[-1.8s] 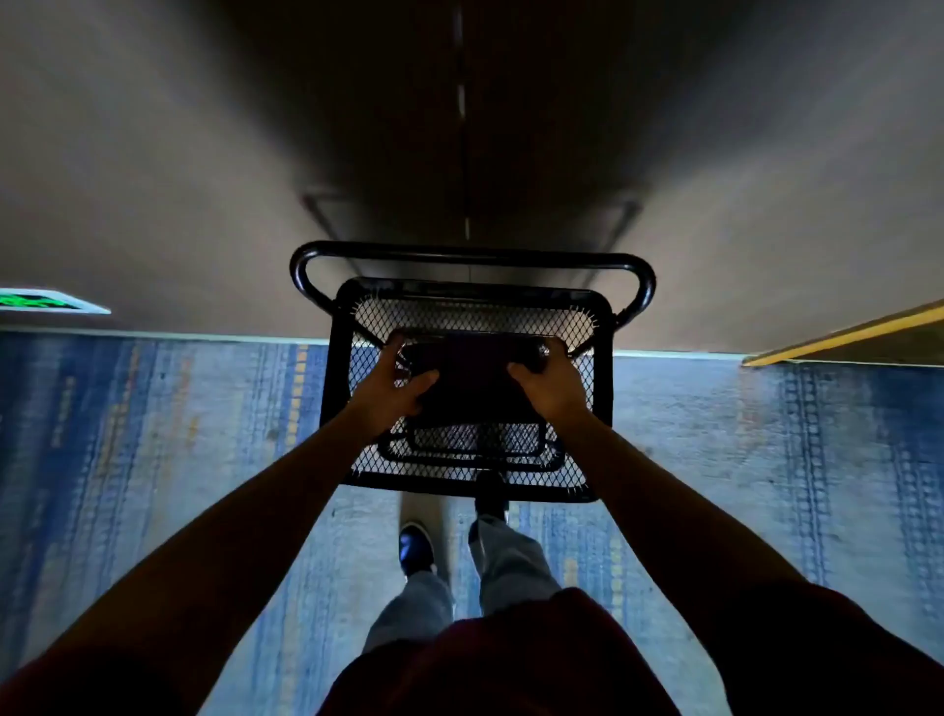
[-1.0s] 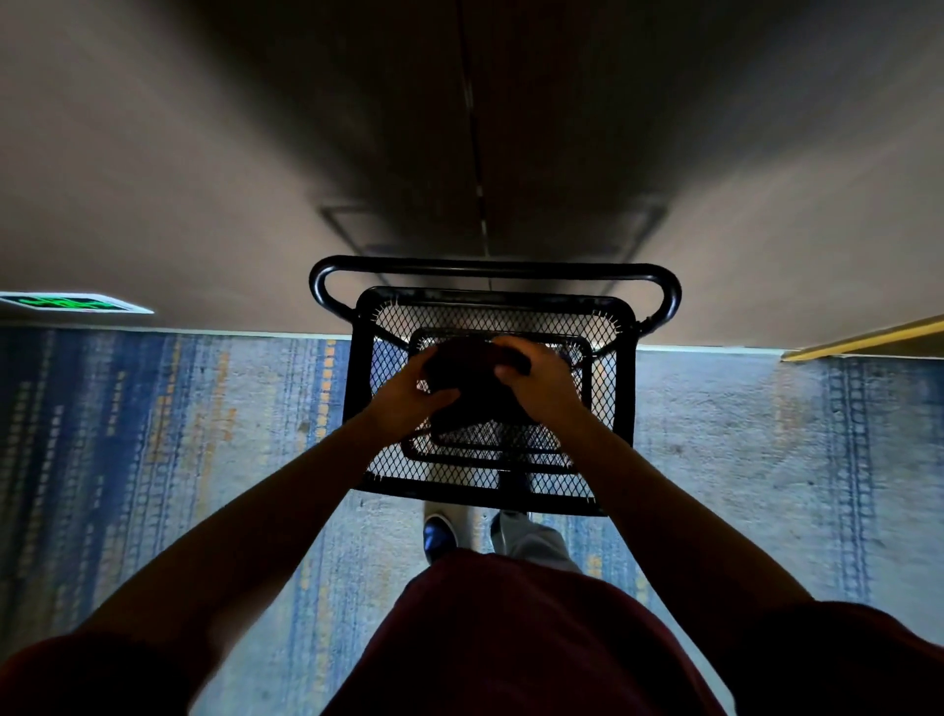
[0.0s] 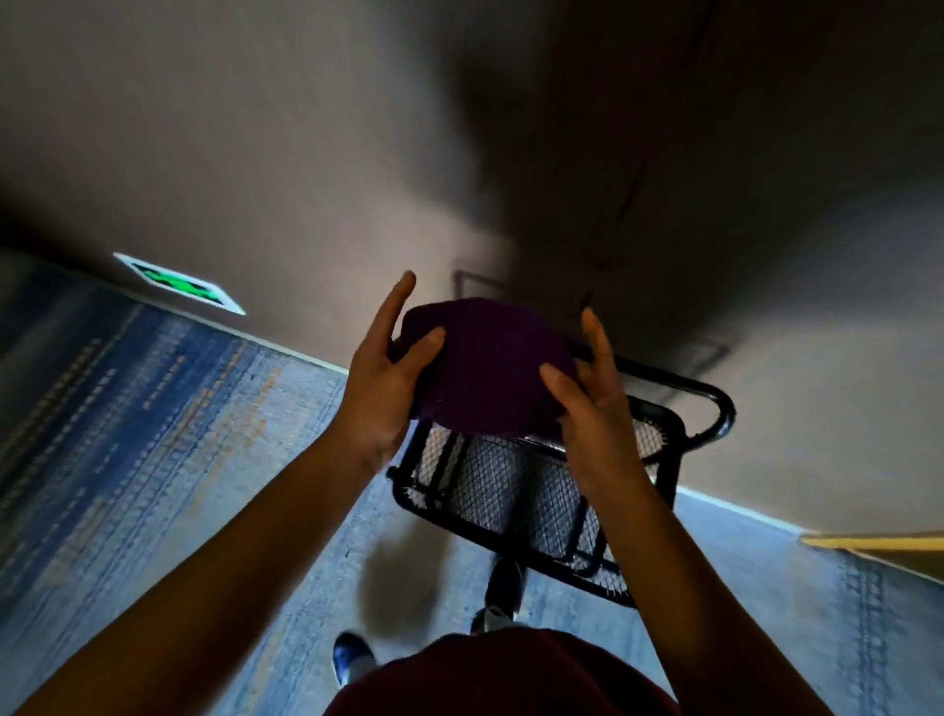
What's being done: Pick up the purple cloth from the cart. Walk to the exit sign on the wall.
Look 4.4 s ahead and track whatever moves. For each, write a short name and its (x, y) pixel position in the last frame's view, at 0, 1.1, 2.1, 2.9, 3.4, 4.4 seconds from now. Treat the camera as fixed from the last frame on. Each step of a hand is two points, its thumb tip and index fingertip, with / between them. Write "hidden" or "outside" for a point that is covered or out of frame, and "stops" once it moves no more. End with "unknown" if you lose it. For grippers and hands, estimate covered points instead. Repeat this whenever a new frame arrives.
purple cloth: (484, 368) outside outside outside outside outside
left hand: (442, 334)/(417, 273) outside outside outside outside outside
right hand: (536, 365)/(582, 308) outside outside outside outside outside

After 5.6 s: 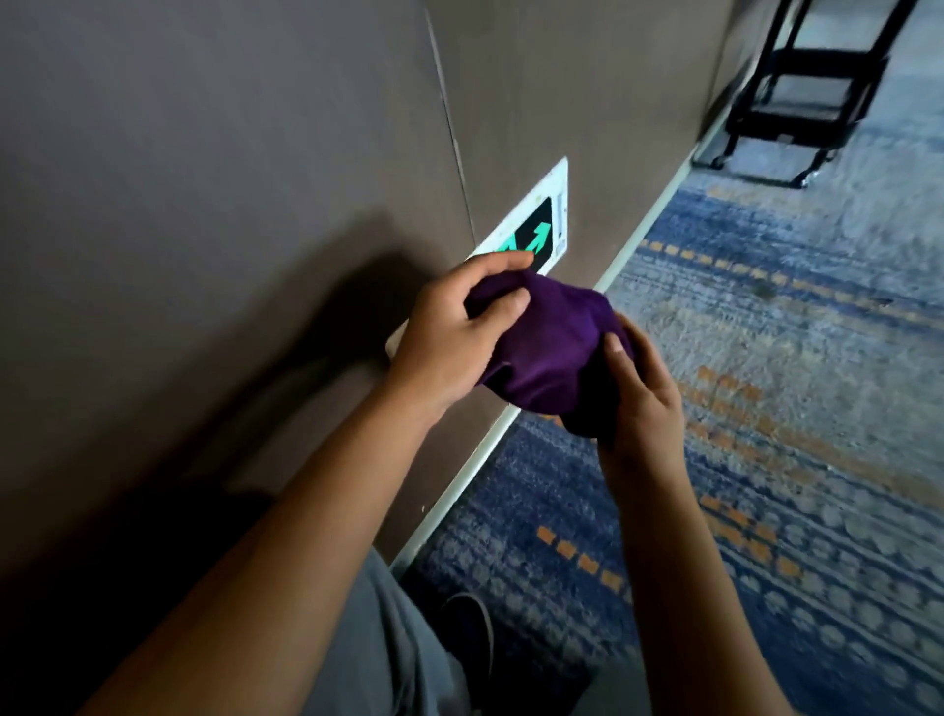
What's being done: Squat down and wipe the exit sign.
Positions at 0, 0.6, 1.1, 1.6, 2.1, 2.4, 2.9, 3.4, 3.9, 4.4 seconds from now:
purple cloth: (549, 350) (554, 333) (487, 318) (499, 335) (505, 309) (526, 306) (533, 331) (565, 271) (552, 260) (565, 253)
left hand: (514, 299)/(523, 266) (507, 304)/(508, 268) (456, 310)/(442, 251) (495, 324)/(481, 313) (497, 283)/(481, 282) (538, 279)/(527, 274) (529, 292)/(529, 322) (563, 274)/(542, 286) (540, 211)/(523, 241) (563, 213)/(558, 162)
right hand: (604, 344)/(600, 319) (589, 308)/(580, 284) (524, 294)/(510, 272) (531, 294)/(524, 269) (560, 280)/(598, 262) (551, 276)/(541, 274) (541, 268)/(559, 254) (569, 226)/(605, 207) (596, 217)/(608, 234) (577, 205)/(567, 220)

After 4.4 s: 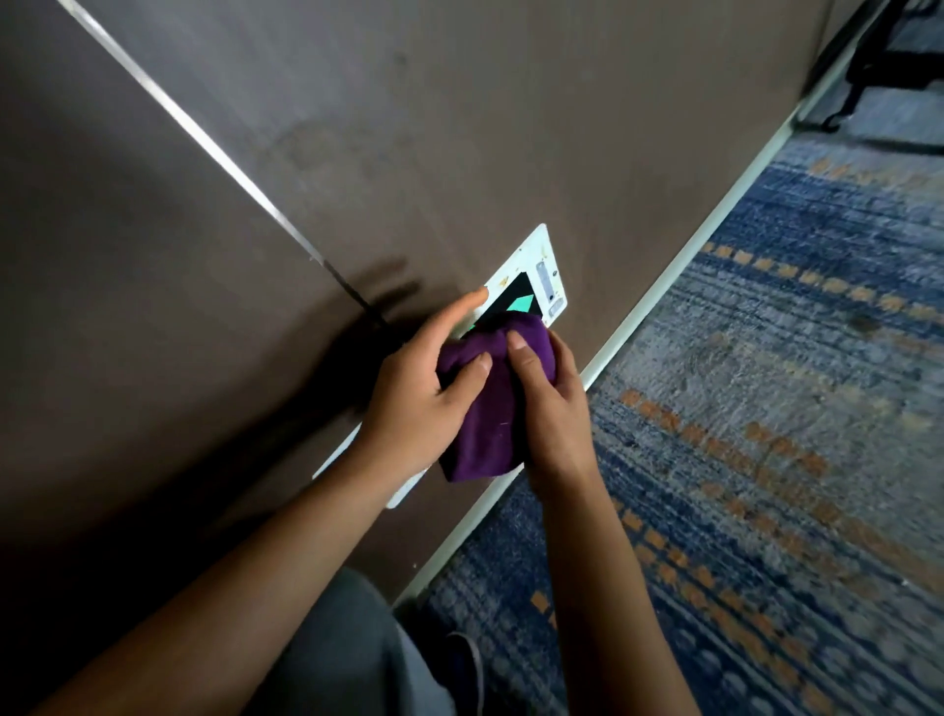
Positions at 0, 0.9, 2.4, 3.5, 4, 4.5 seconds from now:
purple cloth: (494, 397) (549, 304) (515, 282) (521, 281) (452, 366) (418, 402)
left hand: (483, 360)/(480, 294) (447, 290)/(495, 189) (454, 292)/(516, 188) (435, 290)/(497, 202) (423, 312)/(485, 220) (397, 344)/(451, 253)
right hand: (508, 341)/(521, 331) (563, 262)/(594, 268) (509, 267)/(544, 228) (524, 256)/(555, 223) (449, 351)/(482, 312) (418, 379)/(450, 333)

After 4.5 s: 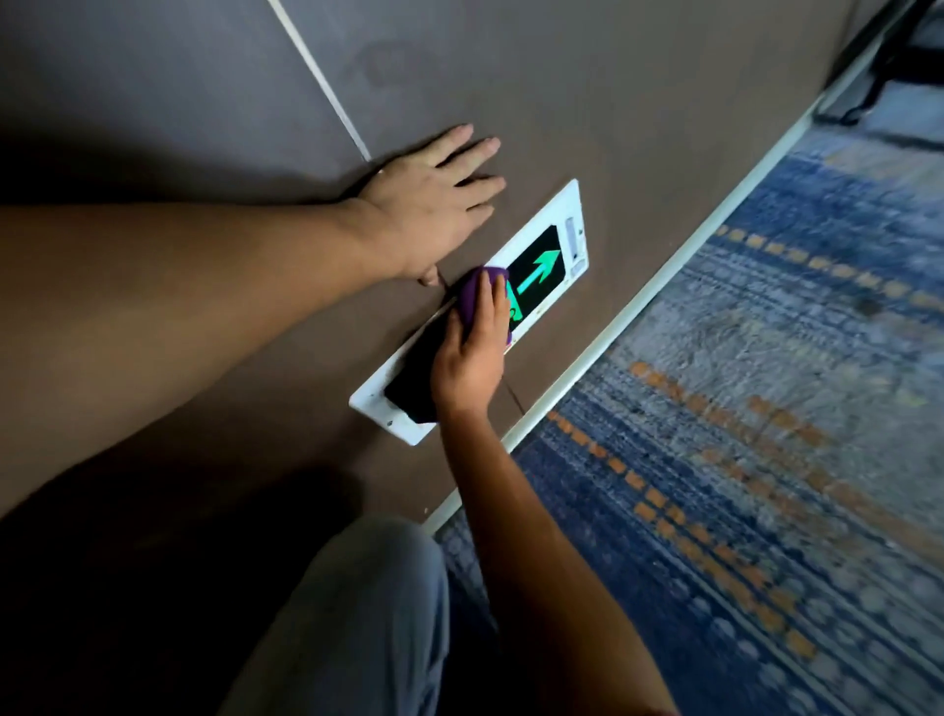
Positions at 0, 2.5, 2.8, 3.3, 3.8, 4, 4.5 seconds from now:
purple cloth: (450, 337) (388, 426) (393, 397) (340, 427) (347, 436) (363, 440) (392, 420)
right hand: (452, 313)/(484, 274) (400, 399)/(427, 370) (401, 369)/(426, 337) (343, 404)/(369, 366) (359, 410)/(383, 376) (380, 409)/(406, 379) (404, 393)/(427, 365)

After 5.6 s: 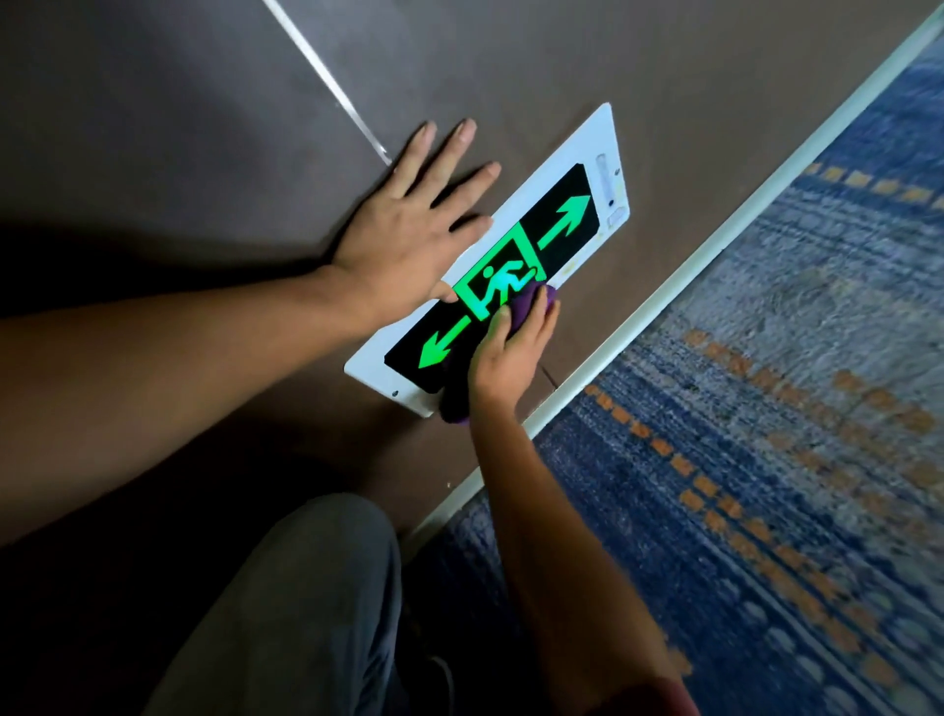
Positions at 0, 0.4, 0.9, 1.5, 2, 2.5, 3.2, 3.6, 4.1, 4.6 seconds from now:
purple cloth: (487, 347) (479, 351) (473, 363) (528, 313) (537, 297) (598, 169) (584, 225) (512, 275) (582, 211) (453, 328)
left hand: (461, 293)/(496, 205) (454, 292)/(484, 205) (472, 237)/(505, 130) (476, 228)/(528, 115) (476, 228)/(528, 123) (479, 214)/(525, 131) (474, 221)/(515, 144) (463, 221)/(503, 147) (467, 218)/(502, 158) (475, 197)/(496, 165)
right hand: (506, 313)/(542, 291) (489, 323)/(520, 291) (481, 334)/(514, 304) (541, 276)/(578, 257) (553, 256)/(584, 229) (596, 135)/(639, 117) (595, 191)/(621, 179) (490, 264)/(534, 235) (587, 185)/(627, 165) (433, 332)/(469, 287)

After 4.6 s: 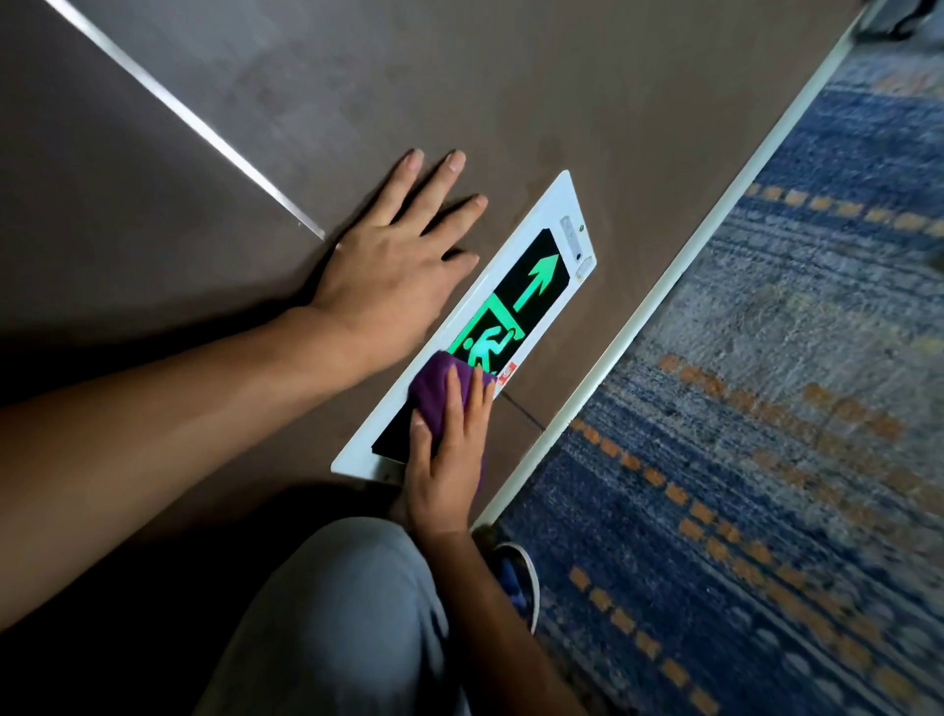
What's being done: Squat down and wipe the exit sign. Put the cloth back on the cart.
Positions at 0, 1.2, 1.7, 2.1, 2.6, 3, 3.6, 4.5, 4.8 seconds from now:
purple cloth: (440, 406) (418, 434) (528, 314) (547, 278) (419, 461) (561, 482) outside hidden hidden
left hand: (451, 287)/(466, 246) (431, 342)/(454, 277) (413, 380)/(467, 277) (418, 378)/(472, 276) (414, 380)/(463, 277) (507, 384)/(508, 295) outside unknown
right hand: (419, 413)/(451, 363) (402, 434)/(429, 384) (513, 311)/(542, 279) (542, 266)/(571, 238) (391, 463)/(426, 412) (580, 445)/(614, 414) outside unknown

